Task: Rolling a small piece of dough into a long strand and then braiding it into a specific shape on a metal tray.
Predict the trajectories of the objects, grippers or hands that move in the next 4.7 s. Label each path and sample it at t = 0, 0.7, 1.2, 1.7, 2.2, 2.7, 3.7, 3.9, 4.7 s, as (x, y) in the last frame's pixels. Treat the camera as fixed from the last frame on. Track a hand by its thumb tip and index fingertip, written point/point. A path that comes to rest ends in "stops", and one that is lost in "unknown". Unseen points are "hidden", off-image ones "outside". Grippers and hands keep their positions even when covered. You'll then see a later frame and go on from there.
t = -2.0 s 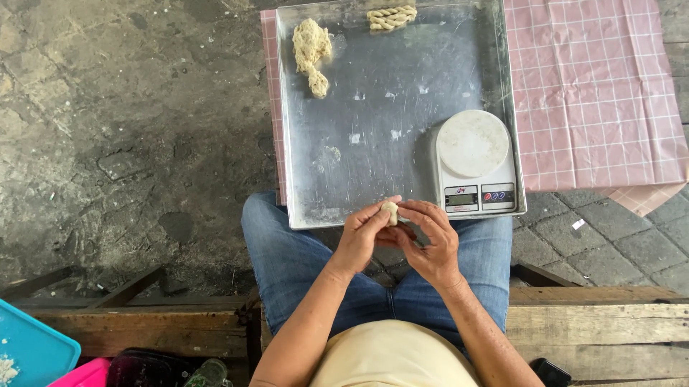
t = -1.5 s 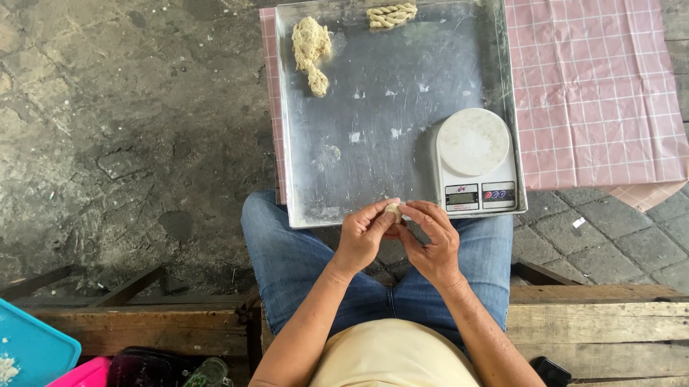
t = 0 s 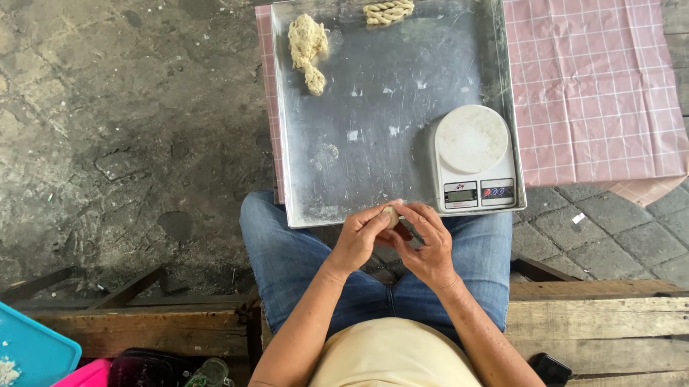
left hand: (387, 213)/(398, 199) (392, 214)/(403, 203) (399, 219)/(395, 205) (396, 213)/(402, 207) (395, 223)/(402, 203) (389, 221)/(392, 210) (389, 218)/(388, 213) (395, 219)/(398, 210) (395, 219)/(398, 217)
right hand: (387, 227)/(396, 206) (393, 224)/(397, 206) (395, 222)/(398, 207) (391, 226)/(397, 207) (404, 229)/(404, 213) (418, 222)/(414, 212) (414, 218)/(411, 212) (412, 215)/(408, 209) (405, 229)/(403, 217)

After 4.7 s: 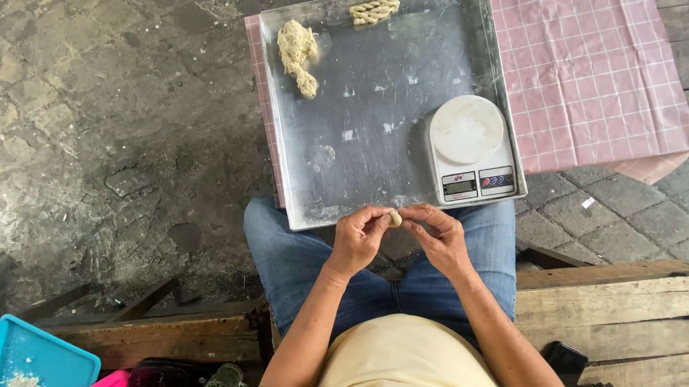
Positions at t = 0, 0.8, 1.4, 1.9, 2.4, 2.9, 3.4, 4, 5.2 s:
small piece of dough: (394, 218) (390, 219) (391, 218) (393, 216) (395, 218) (392, 218) (395, 215) (399, 213) (413, 217)
left hand: (392, 214)/(395, 212) (386, 212)/(392, 207) (384, 208)/(389, 207) (395, 215)/(394, 207) (401, 223)/(396, 210) (390, 210)/(398, 209) (389, 214)/(394, 207) (391, 221)/(397, 207) (412, 229)/(412, 212)
right hand: (403, 223)/(400, 212) (391, 231)/(397, 209) (392, 225)/(395, 209) (394, 225)/(396, 208) (393, 226)/(398, 207) (390, 227)/(394, 206) (397, 222)/(400, 208) (396, 215)/(398, 206) (417, 212)/(405, 213)

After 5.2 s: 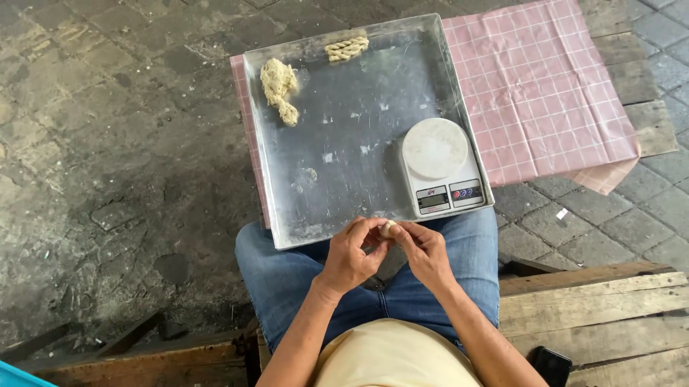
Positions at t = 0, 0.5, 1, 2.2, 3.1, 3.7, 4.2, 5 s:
small piece of dough: (388, 228) (374, 226) (371, 226) (373, 228) (372, 222) (383, 210) (383, 210) (379, 218)
left hand: (387, 239)/(386, 223) (368, 234)/(368, 221) (365, 221)/(373, 214) (378, 230)/(376, 221) (370, 220)/(373, 216) (384, 211)/(379, 201) (377, 214)/(377, 203) (379, 222)/(377, 213)
right hand: (391, 223)/(381, 226) (385, 224)/(376, 220) (376, 230)/(375, 215) (376, 226)/(375, 223) (380, 219)/(373, 215) (384, 216)/(386, 197) (386, 220)/(385, 196) (386, 225)/(386, 203)

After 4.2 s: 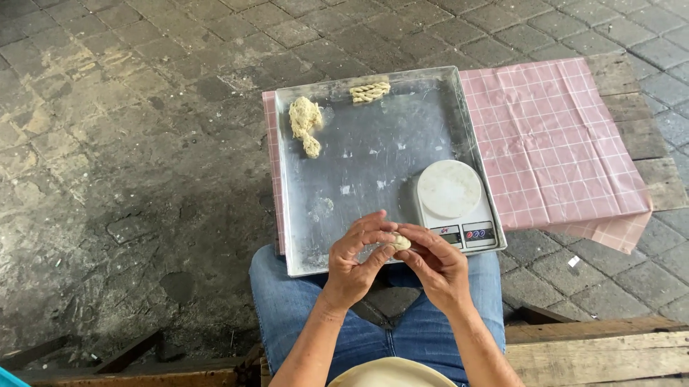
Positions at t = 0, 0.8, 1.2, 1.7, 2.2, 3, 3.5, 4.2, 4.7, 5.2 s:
left hand: (395, 247)/(396, 236) (396, 254)/(395, 245) (395, 251)/(395, 249) (393, 255)/(389, 244) (395, 253)/(393, 248) (390, 251)/(389, 251) (389, 254)/(386, 248) (392, 255)/(392, 255) (391, 253)/(389, 249) (394, 253)/(392, 249)
right hand: (402, 252)/(402, 229) (402, 257)/(402, 236) (397, 258)/(398, 239) (401, 255)/(402, 235) (402, 253)/(400, 231) (396, 259)/(397, 239) (396, 257)/(397, 239) (398, 260)/(395, 242) (402, 254)/(399, 237) (408, 253)/(403, 235)

